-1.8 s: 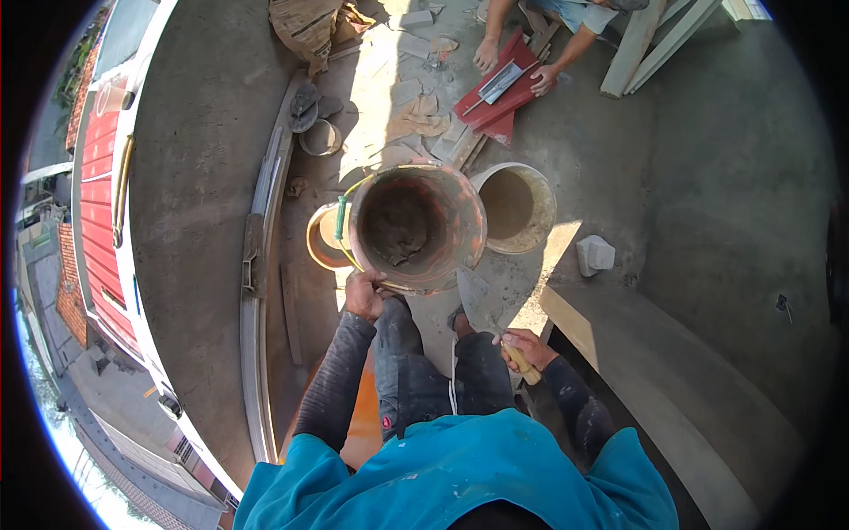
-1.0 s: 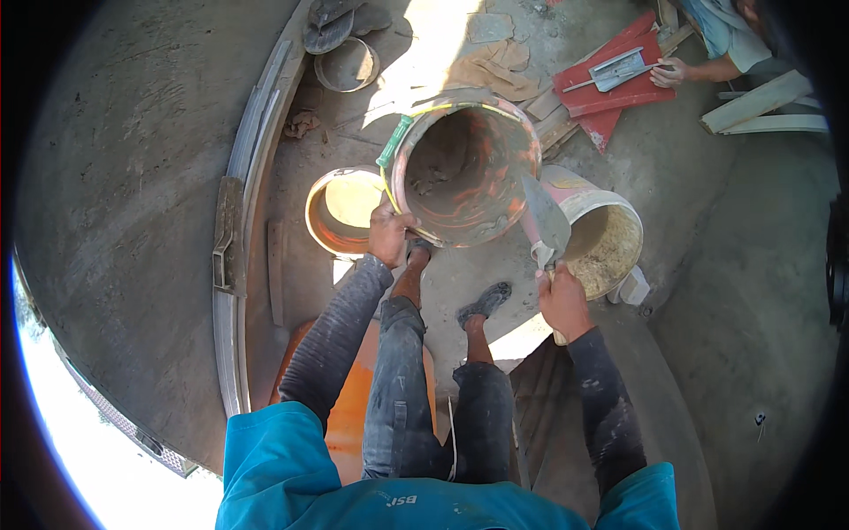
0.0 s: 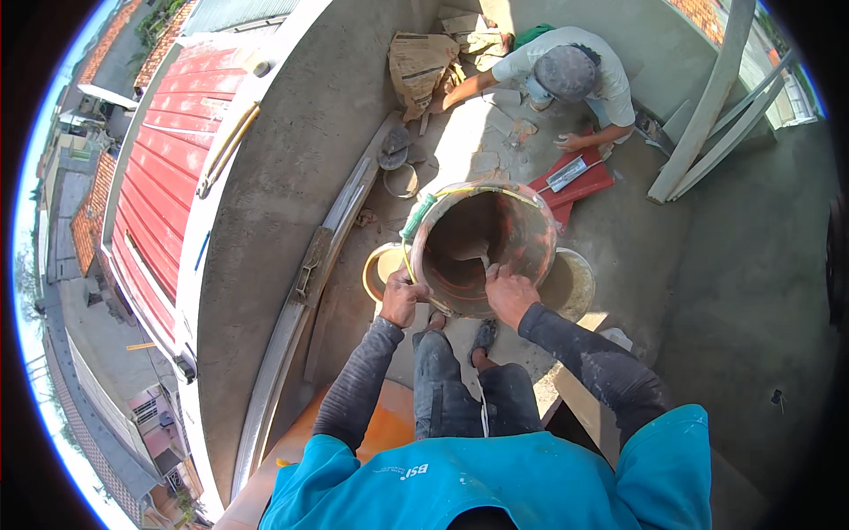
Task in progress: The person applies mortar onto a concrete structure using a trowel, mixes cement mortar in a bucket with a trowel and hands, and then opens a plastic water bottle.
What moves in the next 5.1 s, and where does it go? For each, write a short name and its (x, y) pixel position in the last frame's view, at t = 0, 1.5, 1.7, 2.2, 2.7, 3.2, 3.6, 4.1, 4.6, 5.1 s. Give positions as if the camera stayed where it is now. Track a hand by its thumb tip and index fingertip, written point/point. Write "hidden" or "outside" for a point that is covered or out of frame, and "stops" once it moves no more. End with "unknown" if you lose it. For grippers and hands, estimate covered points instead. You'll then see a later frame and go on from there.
orange bucket with green handle grip: (483, 249) (559, 314) (554, 317) (559, 314) (558, 316) (561, 318) (555, 341) (449, 325) (386, 347) (385, 347)
wooden-handled trowel: (483, 258) (552, 329) (555, 328) (562, 330) (569, 323) (569, 328) (565, 356) (463, 376) (441, 341) (417, 275)
left hand: (425, 291)/(430, 279) (482, 358)/(495, 345) (482, 357)/(495, 345) (486, 363)/(496, 351) (488, 365)/(498, 354) (493, 380)/(501, 363) (472, 408)/(497, 375) (388, 399)/(393, 390) (378, 387)/(371, 379) (385, 380)/(381, 374)
right hand: (500, 287)/(504, 275) (556, 351)/(560, 336) (561, 356)/(565, 342) (559, 354)/(564, 343) (556, 354)/(561, 343) (557, 352)/(559, 347) (556, 366)/(551, 357) (461, 381)/(443, 374) (465, 357)/(451, 357) (421, 296)/(424, 292)

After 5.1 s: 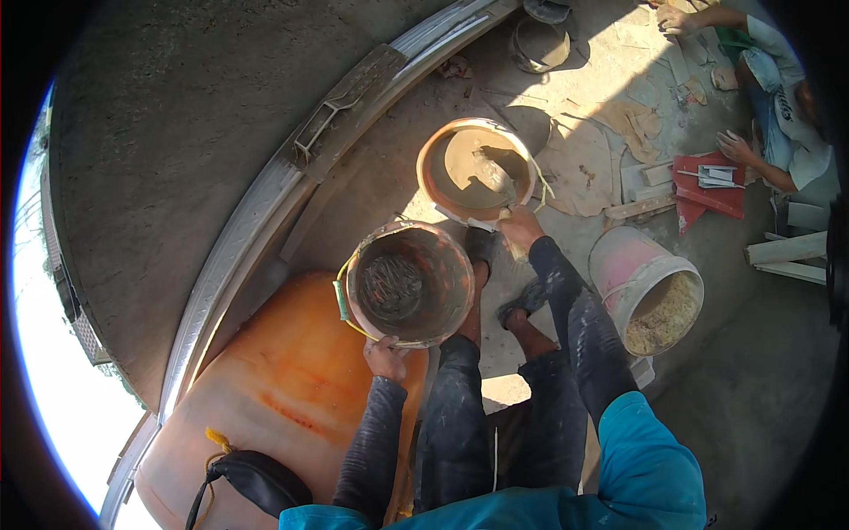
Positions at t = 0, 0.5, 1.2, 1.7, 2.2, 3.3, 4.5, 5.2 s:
orange bucket with green handle grip: (409, 284) (418, 274) (671, 448) (705, 487) (697, 493) (715, 527) hidden (427, 289)
wooden-handled trowel: (501, 192) (527, 280) (653, 424) (704, 450) (688, 458) hidden (581, 524) (534, 427)
left hand: (392, 338)/(387, 323) (390, 341)/(382, 320) (488, 505)/(516, 487) outside outside outside unknown
right hand: (495, 227)/(499, 221) (537, 330)/(544, 304) (635, 455)/(650, 434) (661, 475)/(673, 464) (655, 477)/(673, 462) (666, 467)/(674, 452) (578, 520)/(614, 515) (567, 435)/(560, 439)

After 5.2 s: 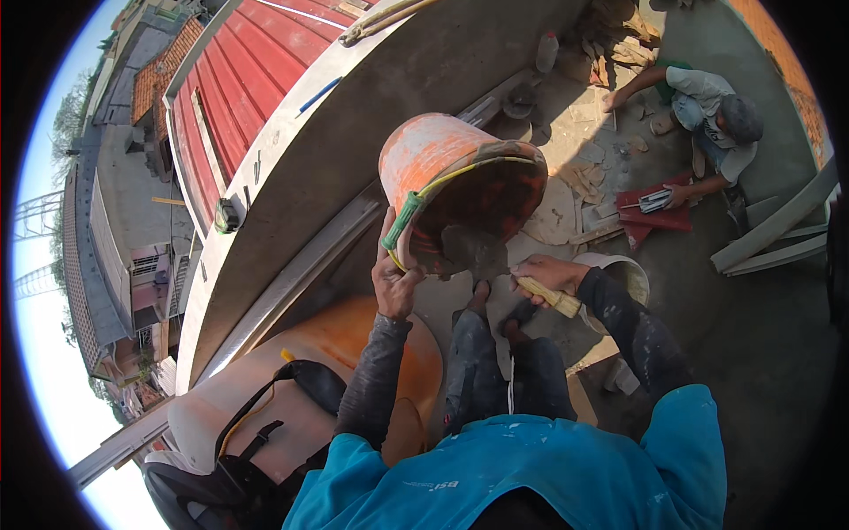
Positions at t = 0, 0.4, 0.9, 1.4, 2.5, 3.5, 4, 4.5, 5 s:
orange bucket with green handle grip: (460, 189) (423, 243) (432, 278) (459, 217) (570, 246) (437, 273) (487, 221) (583, 224) (658, 267)
wooden-handled trowel: (501, 269) (490, 261) (485, 233) (512, 273) (602, 334) (498, 235) (560, 313) (593, 358) (472, 448)
left hand: (415, 276)/(419, 255) (409, 306)/(407, 301) (427, 326)/(423, 318) (443, 265)/(439, 255) (505, 299)/(515, 273) (426, 317)/(421, 309) (450, 261)/(447, 253) (536, 253)/(538, 238) (598, 281)/(616, 273)
right hand: (515, 267)/(518, 286) (505, 287)/(501, 291) (488, 251)/(496, 246) (525, 295)/(528, 281) (614, 339)/(611, 354) (502, 262)/(511, 256) (565, 338)/(570, 325) (586, 375)/(575, 379) (466, 441)/(460, 439)

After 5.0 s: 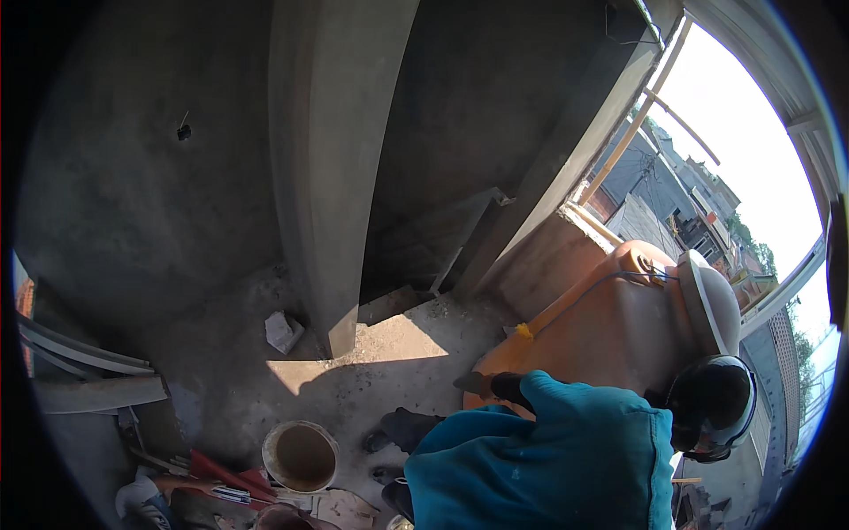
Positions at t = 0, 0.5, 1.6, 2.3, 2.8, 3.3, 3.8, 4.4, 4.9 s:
orange bucket with green handle grip: (283, 519) (348, 432) (357, 469) outside outside stops
wooden-handled trowel: (475, 384) (470, 381) (424, 391) (406, 391) (391, 401) (395, 390) (407, 412) (406, 421) (398, 419)
left hand: (339, 513)/(322, 518) (363, 471)/(362, 472) (394, 493)/(383, 484) outside outside outside outside outside outside
right hand: (482, 398)/(485, 395) (479, 397)/(483, 396) (433, 398)/(438, 396) (421, 397)/(426, 393) (411, 409)/(402, 396) (415, 398)/(411, 384) (424, 420)/(422, 404) (424, 432)/(419, 412) (419, 428)/(413, 413)

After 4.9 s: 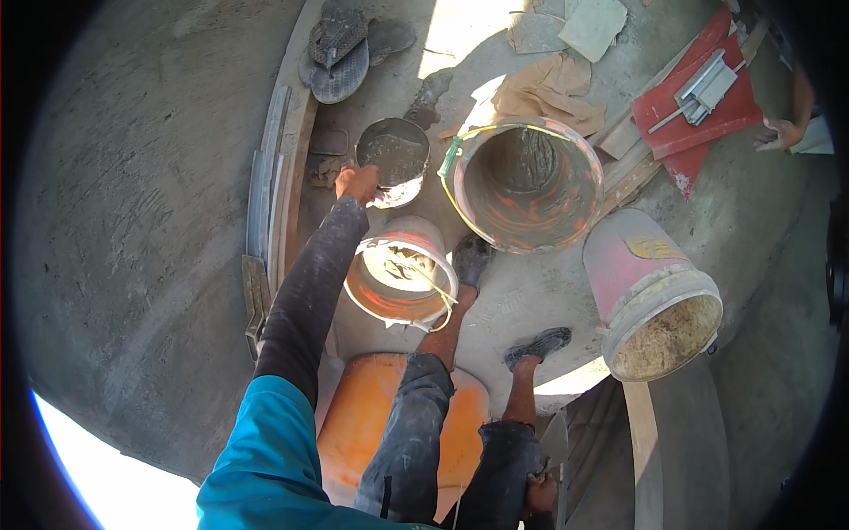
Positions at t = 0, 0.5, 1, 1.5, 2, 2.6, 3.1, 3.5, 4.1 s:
wooden-handled trowel: (552, 450) (589, 398) (549, 295) (592, 257) (589, 208) (611, 216) (631, 270) (588, 223) (547, 227)
small paint can: (393, 162) (360, 183) (475, 379) (526, 245) (534, 208) (506, 181) stops
left hand: (370, 169)/(365, 179) (343, 211)/(346, 199) (395, 393)/(404, 390) (464, 187)/(486, 188) (500, 166)/(516, 169) (469, 190)/(454, 191) (447, 441)/(433, 417) (453, 428)/(442, 409) (449, 421)/(440, 402)
right hand: (528, 476)/(542, 476) (557, 438)/(565, 431) (557, 324)/(520, 293) (580, 272)/(564, 257) (569, 224)/(569, 220) (567, 243)/(575, 239) (560, 236)/(580, 218) (526, 195)/(536, 184) (533, 197)/(548, 181)

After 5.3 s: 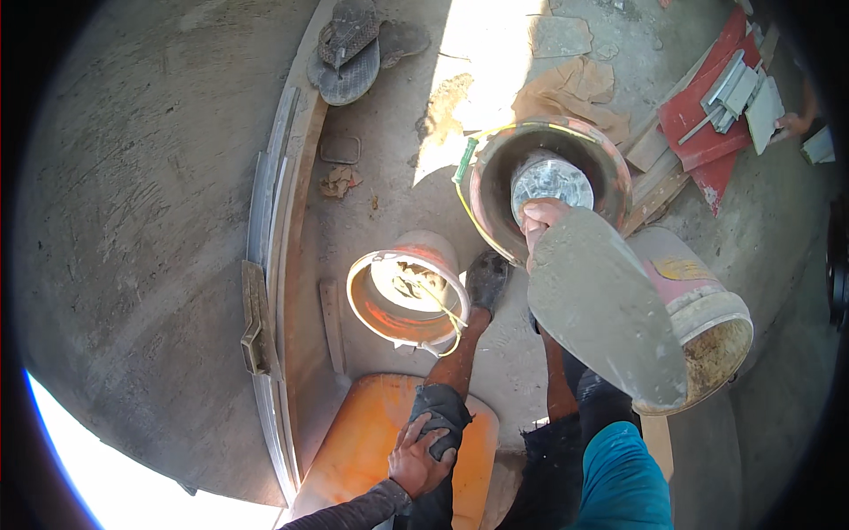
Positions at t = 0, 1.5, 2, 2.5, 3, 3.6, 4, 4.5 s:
wooden-handled trowel: (594, 291) (588, 347) (580, 338) (671, 252) (606, 218) (671, 257) (657, 209) (682, 222)
small paint can: (550, 189) (567, 196) (581, 206) (574, 229) (576, 208) (572, 216) (556, 212) (551, 215)
left hand: (452, 456)/(446, 437) (570, 217)/(556, 148) (565, 236)/(564, 161) (564, 239)/(513, 160) (566, 246)/(554, 158) (537, 273)/(580, 190) (499, 284)/(575, 235) (482, 285)/(570, 267)
right hand: (537, 202)/(535, 200) (558, 379)/(562, 376) (556, 374)/(555, 375) (624, 293)/(637, 283) (608, 279)/(624, 267) (598, 274)/(613, 256) (607, 267)/(622, 240) (620, 258)/(631, 241)

